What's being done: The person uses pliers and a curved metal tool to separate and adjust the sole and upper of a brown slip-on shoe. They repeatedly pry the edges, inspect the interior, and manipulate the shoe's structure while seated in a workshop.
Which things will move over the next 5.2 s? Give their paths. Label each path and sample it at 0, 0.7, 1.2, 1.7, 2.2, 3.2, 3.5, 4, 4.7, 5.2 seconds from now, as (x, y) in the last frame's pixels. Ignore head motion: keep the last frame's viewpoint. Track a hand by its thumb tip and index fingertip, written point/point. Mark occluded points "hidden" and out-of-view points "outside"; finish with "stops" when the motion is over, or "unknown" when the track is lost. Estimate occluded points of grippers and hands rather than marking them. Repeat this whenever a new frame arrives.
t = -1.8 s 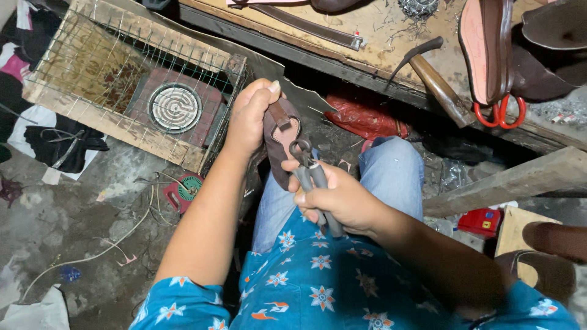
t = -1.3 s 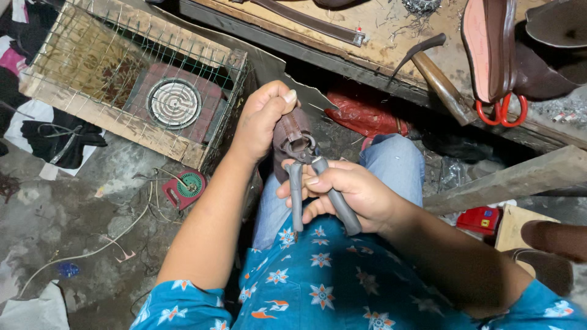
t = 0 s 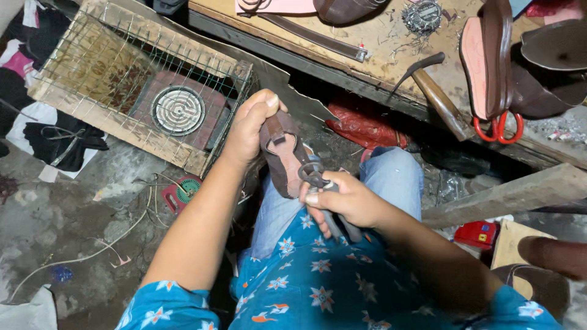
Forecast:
brown slip-on shoe on a wooden last: (283, 152) (276, 126) (155, 160) (159, 168) (171, 114) (173, 112) (174, 111) (174, 113) (173, 206) (277, 135)
grey-handled metal pliers: (326, 202) (399, 87) (401, 149) (401, 148) (407, 151) (408, 150) (408, 151) (408, 152) (375, 151) (318, 135)
left hand: (274, 100)/(283, 110) (275, 164)/(286, 130) (197, 176)/(137, 181) (188, 178)/(135, 173) (180, 140)/(147, 139) (178, 135)/(161, 139) (178, 135)/(160, 139) (177, 136)/(158, 138) (209, 219)/(187, 209) (256, 174)/(274, 123)
right hand: (308, 195)/(304, 198) (390, 76)/(381, 66) (393, 154)/(401, 138) (394, 153)/(402, 136) (403, 161)/(410, 142) (404, 160)/(411, 141) (405, 161)/(412, 142) (404, 160)/(410, 142) (365, 159)/(370, 141) (297, 158)/(302, 135)

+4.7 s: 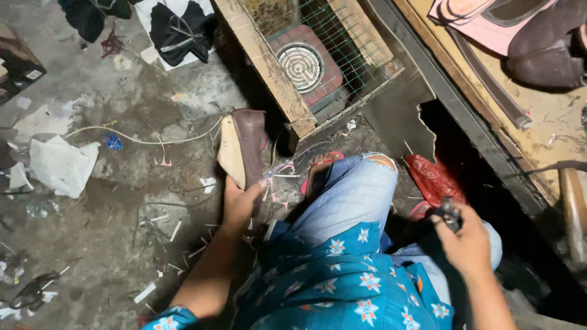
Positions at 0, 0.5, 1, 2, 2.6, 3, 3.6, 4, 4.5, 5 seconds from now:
brown slip-on shoe on a wooden last: (242, 148) (388, 149) (364, 204) (378, 242) (398, 204) (396, 230) (395, 193) (409, 162) (426, 195) (409, 187)
grey-handled metal pliers: (449, 216) (423, 172) (396, 218) (410, 284) (422, 242) (445, 232) (435, 203) (411, 219) (426, 231) (417, 210)
left hand: (264, 179)/(249, 158) (356, 174)/(392, 136) (369, 153)/(378, 177) (393, 268)/(403, 201) (392, 244)/(418, 180) (372, 242)/(399, 201) (384, 214)/(413, 162) (406, 163)/(428, 120) (450, 161)/(445, 164) (433, 150)/(428, 154)
right hand: (435, 218)/(450, 205) (387, 180)/(406, 162) (373, 225)/(393, 204) (377, 277)/(406, 261) (392, 243)/(412, 221) (436, 233)/(428, 189) (429, 190)/(427, 161) (389, 227)/(387, 200) (412, 245)/(434, 195) (398, 210)/(408, 190)

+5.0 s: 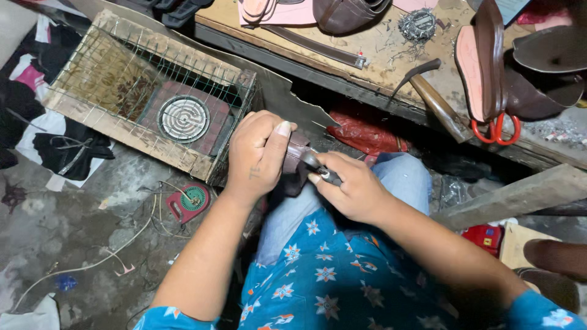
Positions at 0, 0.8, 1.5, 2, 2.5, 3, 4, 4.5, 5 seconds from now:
brown slip-on shoe on a wooden last: (293, 163) (301, 166) (290, 161) (281, 161) (294, 168) (294, 153) (281, 158) (283, 164) (281, 168)
grey-handled metal pliers: (326, 172) (336, 191) (322, 193) (301, 201) (328, 191) (319, 173) (300, 174) (298, 179) (294, 191)
left hand: (288, 127)/(292, 130) (293, 148)/(298, 145) (288, 172)/(288, 134) (269, 164)/(272, 132) (287, 180)/(292, 143) (291, 165)/(293, 129) (285, 160)/(280, 136) (280, 170)/(277, 144) (271, 178)/(267, 147)
right hand: (312, 181)/(311, 161) (338, 209)/(342, 189) (324, 206)/(335, 191) (297, 210)/(287, 201) (322, 209)/(310, 196) (329, 186)/(317, 155) (303, 187)/(307, 167) (301, 190)/(310, 177) (291, 213)/(296, 195)

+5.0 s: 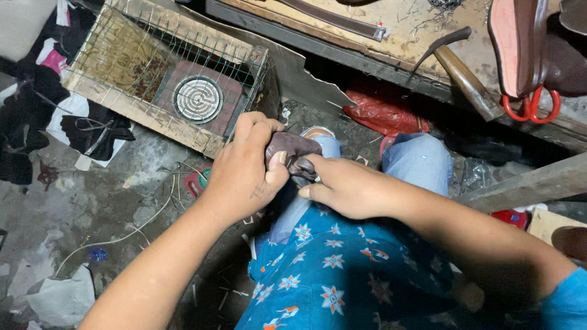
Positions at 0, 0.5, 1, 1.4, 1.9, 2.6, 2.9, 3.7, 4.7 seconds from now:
brown slip-on shoe on a wooden last: (292, 148) (296, 152) (286, 147) (288, 147) (279, 146) (275, 143) (341, 140) (350, 153) (361, 158)
grey-handled metal pliers: (305, 172) (302, 171) (299, 192) (294, 169) (289, 198) (292, 185) (324, 162) (339, 200) (393, 227)
left hand: (281, 159)/(277, 127) (287, 164)/(283, 133) (274, 155)/(263, 125) (278, 155)/(268, 126) (263, 147)/(252, 122) (262, 142)/(247, 123) (309, 147)/(303, 128) (309, 167)/(312, 146) (329, 153)/(320, 144)
right hand: (302, 194)/(308, 177) (303, 187)/(314, 173) (285, 195)/(274, 189) (292, 184)/(299, 172) (277, 197)/(263, 180) (283, 182)/(276, 178) (328, 175)/(339, 165) (330, 195)/(320, 186) (384, 215)/(386, 199)

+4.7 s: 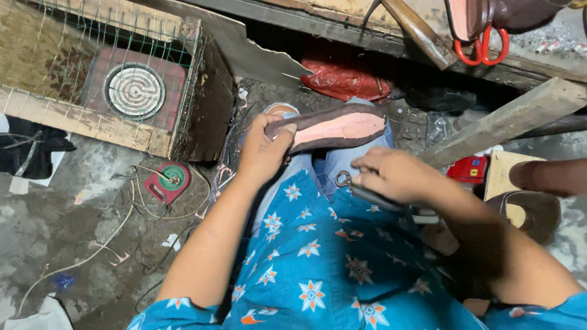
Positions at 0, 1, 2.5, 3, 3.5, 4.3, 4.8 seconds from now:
brown slip-on shoe on a wooden last: (327, 128) (326, 125) (268, 130) (276, 129) (265, 153) (323, 148) (328, 155)
curved cobbler's hammer with wooden handle: (411, 22) (361, 132) (387, 104) (374, 95) (394, 15) (402, 22) (402, 22)
left hand: (292, 129)/(282, 120) (304, 154)/(289, 112) (276, 167)/(272, 101) (281, 163)/(283, 101) (245, 136)/(241, 83) (343, 143)/(342, 83) (348, 147)/(357, 94)
right hand: (358, 182)/(357, 166) (349, 155)/(356, 148) (391, 141)/(395, 91) (381, 136)/(376, 88) (399, 41)/(393, 2) (358, 112)/(360, 97) (348, 210)/(353, 182)

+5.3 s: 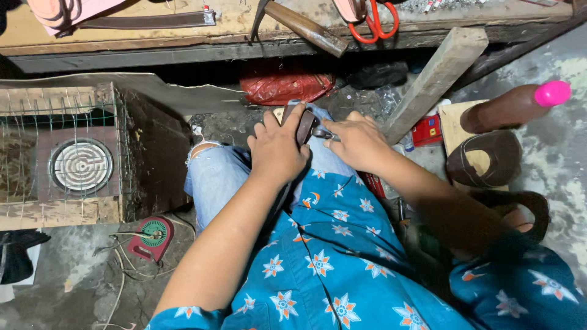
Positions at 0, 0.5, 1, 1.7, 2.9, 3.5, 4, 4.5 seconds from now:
brown slip-on shoe on a wooden last: (297, 133) (303, 128) (298, 125) (299, 121) (305, 127) (310, 132) stops
left hand: (305, 152)/(300, 102) (309, 152)/(310, 106) (306, 138)/(308, 109) (312, 137)/(314, 111) (319, 146)/(324, 121) (318, 144)/(322, 122) stops
right hand: (329, 146)/(324, 124) (337, 144)/(342, 137) (329, 144)/(328, 132) (334, 143)/(335, 133) (334, 151)/(339, 143) (331, 154)/(336, 143) (328, 158)/(334, 151) (325, 166)/(336, 160)

